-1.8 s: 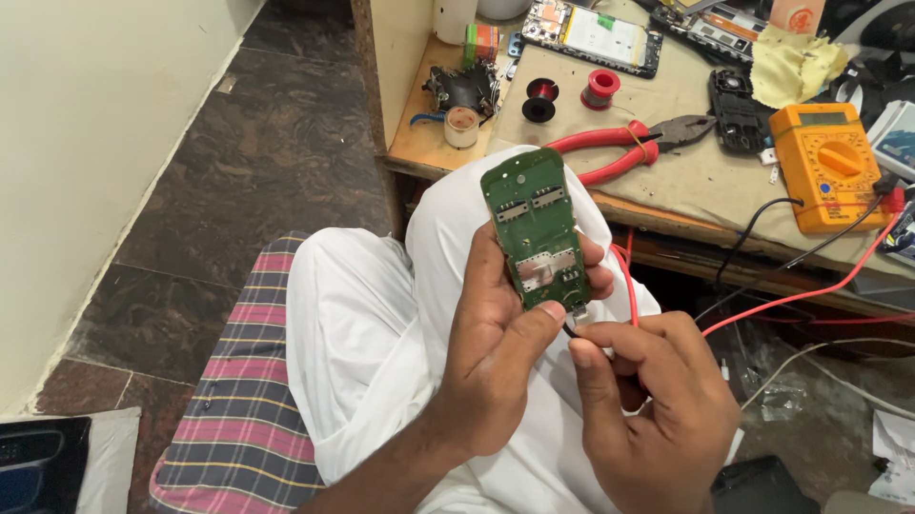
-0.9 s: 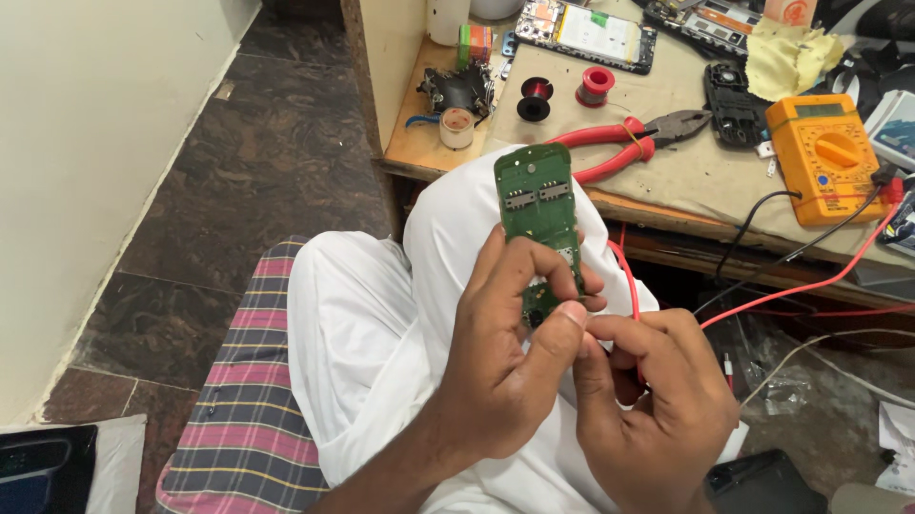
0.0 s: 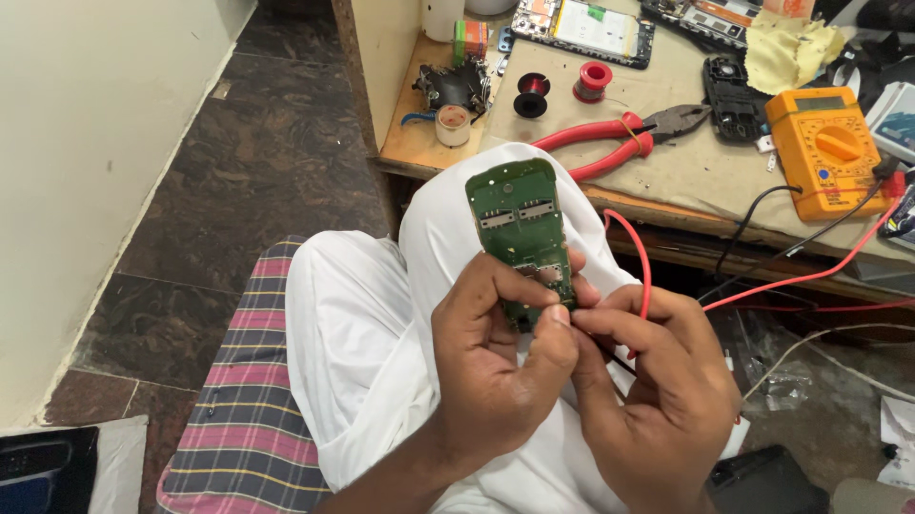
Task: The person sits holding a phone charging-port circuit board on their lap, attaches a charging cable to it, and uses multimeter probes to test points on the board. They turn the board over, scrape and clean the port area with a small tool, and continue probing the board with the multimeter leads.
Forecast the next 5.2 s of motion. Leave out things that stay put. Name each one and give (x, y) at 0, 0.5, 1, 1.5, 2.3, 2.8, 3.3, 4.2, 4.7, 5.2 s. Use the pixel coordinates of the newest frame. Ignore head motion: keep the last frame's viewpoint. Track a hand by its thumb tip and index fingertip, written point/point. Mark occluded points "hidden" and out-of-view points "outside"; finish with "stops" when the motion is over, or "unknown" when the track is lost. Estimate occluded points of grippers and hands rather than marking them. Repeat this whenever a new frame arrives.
green phone circuit board: (520, 231) (530, 239) (532, 241) (535, 244) (517, 264) (552, 298) (590, 325) (603, 320) (593, 303) (598, 306)
red multimeter probe lead: (640, 260) (619, 269) (622, 269) (618, 270) (674, 317) (638, 336) (660, 425) (758, 282) (709, 296) (707, 293)
black multimeter probe lead: (618, 360) (706, 297) (703, 299) (700, 303) (608, 396) (591, 435) (604, 462) (630, 455) (607, 420) (599, 411)
white charging cable: (779, 366) (765, 369) (766, 366) (762, 372) (602, 394) (593, 447) (624, 478) (618, 476) (598, 436) (593, 432)
left hand: (557, 317)/(550, 297) (550, 314)/(500, 220) (550, 306)/(502, 197) (548, 306)/(547, 232) (536, 320)/(542, 250) (551, 353)/(585, 266) (580, 373)/(628, 333) (588, 358)/(632, 314) (582, 346)/(610, 277) (583, 355)/(619, 300)
right hand: (568, 339)/(586, 315) (566, 335)/(583, 319) (565, 333)/(583, 321) (561, 337)/(580, 325) (684, 369)/(709, 356) (652, 397)/(684, 397) (758, 352)/(732, 314) outside (654, 355)/(674, 348) (627, 361)/(640, 351)

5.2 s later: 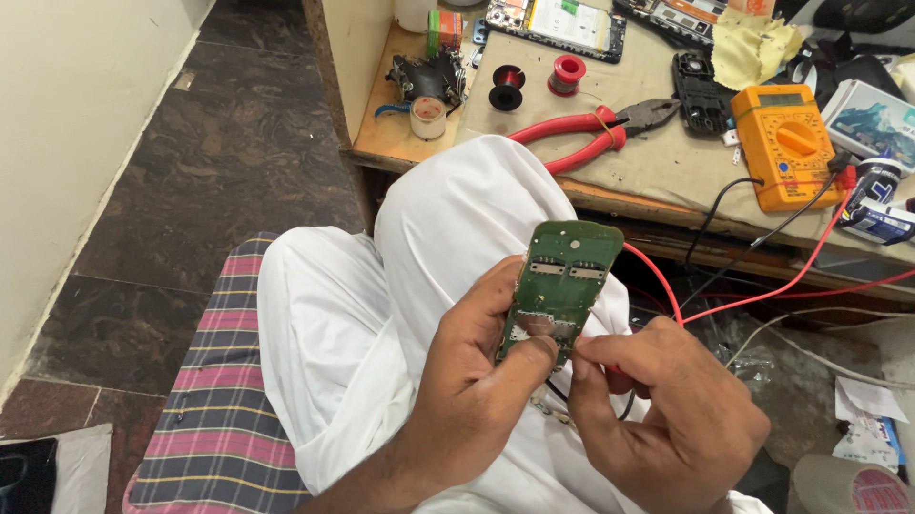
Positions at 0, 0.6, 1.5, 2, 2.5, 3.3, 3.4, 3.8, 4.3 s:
green phone circuit board: (559, 293) (561, 292) (547, 302) stops
red multimeter probe lead: (661, 277) (666, 276) (690, 271) stops
left hand: (545, 341)/(579, 286) (551, 342)/(583, 295) (542, 350)/(563, 276) (540, 348)/(556, 269) stops
right hand: (588, 346)/(599, 336) (583, 355)/(593, 341) (587, 385)/(593, 356) stops

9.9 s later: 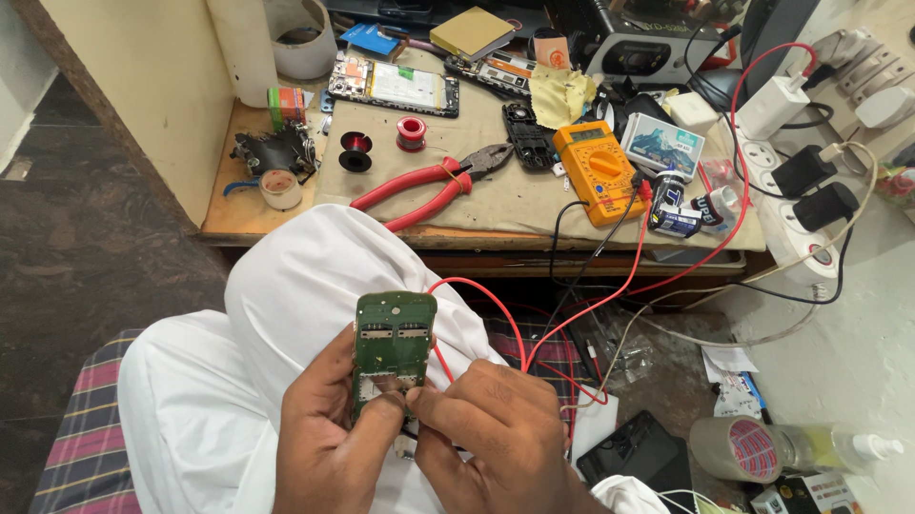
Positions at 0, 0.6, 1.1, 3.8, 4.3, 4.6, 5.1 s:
green phone circuit board: (392, 351) (390, 351) (393, 349) (408, 314) (384, 343) stops
black multimeter probe lead: (409, 434) (407, 434) (410, 431) hidden (575, 300) stops
left hand: (396, 393)/(401, 322) (394, 397)/(396, 321) (396, 393)/(400, 318) (392, 359)/(389, 306) (383, 384)/(382, 321) (388, 384)/(388, 320) (391, 382)/(392, 318)
right hand: (424, 417)/(416, 399) (428, 419)/(416, 399) (431, 418)/(419, 395) (417, 375)/(405, 359) (424, 419)/(423, 402) stops

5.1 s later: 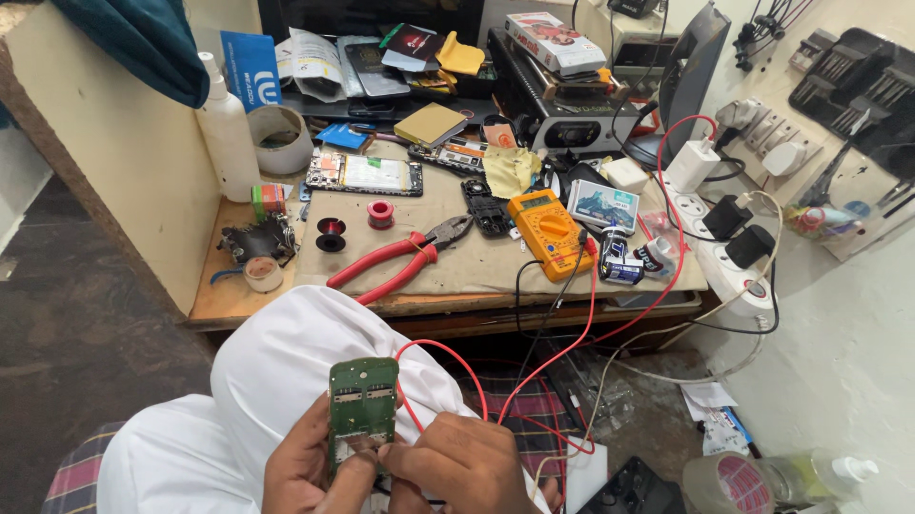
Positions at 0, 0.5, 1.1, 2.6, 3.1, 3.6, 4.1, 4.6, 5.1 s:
green phone circuit board: (362, 411) (361, 408) (356, 414) (297, 391) (305, 382) (287, 382) (270, 378) (363, 401) (323, 400)
red multimeter probe lead: (460, 360) (461, 359) (461, 361) (450, 338) (441, 332) (433, 329) (419, 325) (422, 336) (431, 342)
black multimeter probe lead: (535, 347) (535, 348) (535, 349) (517, 314) stops
white charging cable: hidden hidden hidden (396, 427) (414, 417) (415, 415) (491, 398) (504, 360) (374, 390)
left hand: (369, 447)/(368, 384) (365, 449)/(374, 390) (358, 460)/(360, 393) (270, 413)/(293, 351) (277, 409)/(303, 347) (263, 412)/(298, 354) (249, 405)/(275, 343) (418, 437)/(388, 393) (399, 425)/(343, 385)
right hand: (401, 474)/(391, 458) (409, 476)/(395, 455) (409, 480)/(396, 461) (375, 432)/(386, 400) (381, 423)/(395, 391) (380, 425)/(398, 390) (423, 419)/(439, 373) (499, 379)/(465, 358) (458, 398)/(459, 334)

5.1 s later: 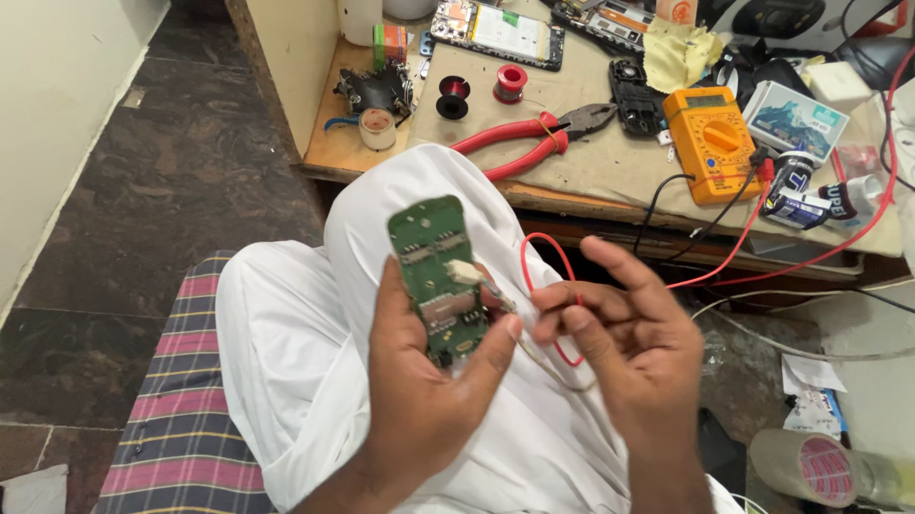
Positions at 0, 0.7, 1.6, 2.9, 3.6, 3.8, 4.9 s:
green phone circuit board: (442, 280) (349, 292) (458, 275) (400, 230) (436, 251) (434, 257) (431, 262)
red multimeter probe lead: (552, 246) (655, 355) (655, 304) (731, 250) (639, 288) (639, 289) (633, 282)
black multimeter probe lead: (643, 228) (643, 228) (732, 305) (549, 358) (598, 281) (598, 280) (587, 273)
white charging cable: (479, 281) (660, 319) stops
left hand: (516, 325)/(465, 269) (391, 326)/(367, 270) (449, 312)/(447, 227) (429, 294)/(401, 197) (466, 309)/(464, 230) (463, 309)/(470, 235) (473, 299)/(493, 255)
right hand: (576, 312)/(591, 244) (728, 354)/(726, 339) (756, 313)/(730, 299) (573, 244)/(572, 244) (469, 319)/(484, 309) stops

